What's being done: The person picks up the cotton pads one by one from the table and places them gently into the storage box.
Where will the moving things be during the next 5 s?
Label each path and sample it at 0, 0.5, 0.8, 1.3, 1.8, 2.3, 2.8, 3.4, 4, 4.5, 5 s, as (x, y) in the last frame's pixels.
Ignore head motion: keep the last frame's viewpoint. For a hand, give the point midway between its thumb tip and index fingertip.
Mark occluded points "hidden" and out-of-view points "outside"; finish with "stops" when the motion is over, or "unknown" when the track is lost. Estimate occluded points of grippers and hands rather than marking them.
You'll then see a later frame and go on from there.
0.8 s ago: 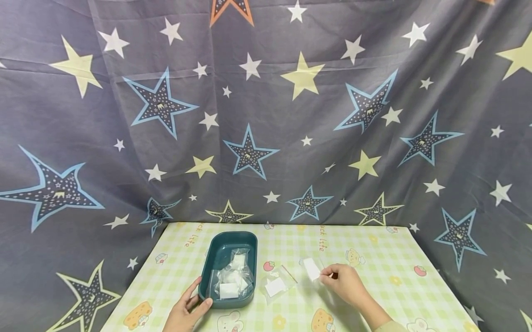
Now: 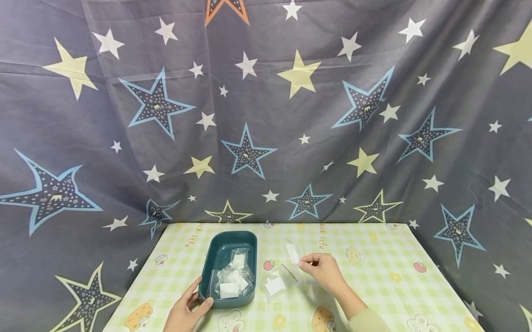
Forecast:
white cotton pad in clear plastic bag: (293, 253) (273, 248) (259, 243) (240, 243) (229, 251) (228, 262) stops
right hand: (291, 263) (272, 258) (258, 254) (239, 254) (235, 256) (234, 257) (233, 257) (235, 257) (241, 258) (277, 257) (293, 263)

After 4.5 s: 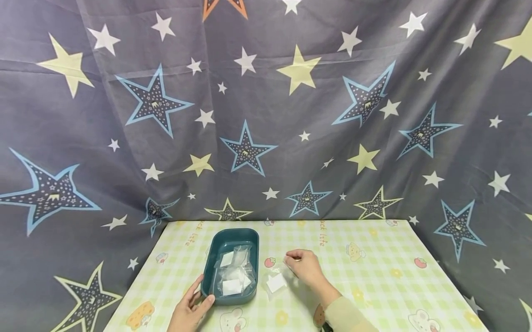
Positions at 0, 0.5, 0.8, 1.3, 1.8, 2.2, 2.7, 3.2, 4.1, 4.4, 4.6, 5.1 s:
white cotton pad in clear plastic bag: (276, 283) (276, 283) (276, 283) (276, 283) (276, 283) (276, 284) (276, 284) (276, 282) (278, 250) (250, 250) (238, 257) (243, 261)
right hand: (278, 255) (294, 260) (282, 264) (274, 262) (270, 266) (272, 269) (273, 272) (275, 271) (266, 239) (245, 240) (233, 249) (237, 261)

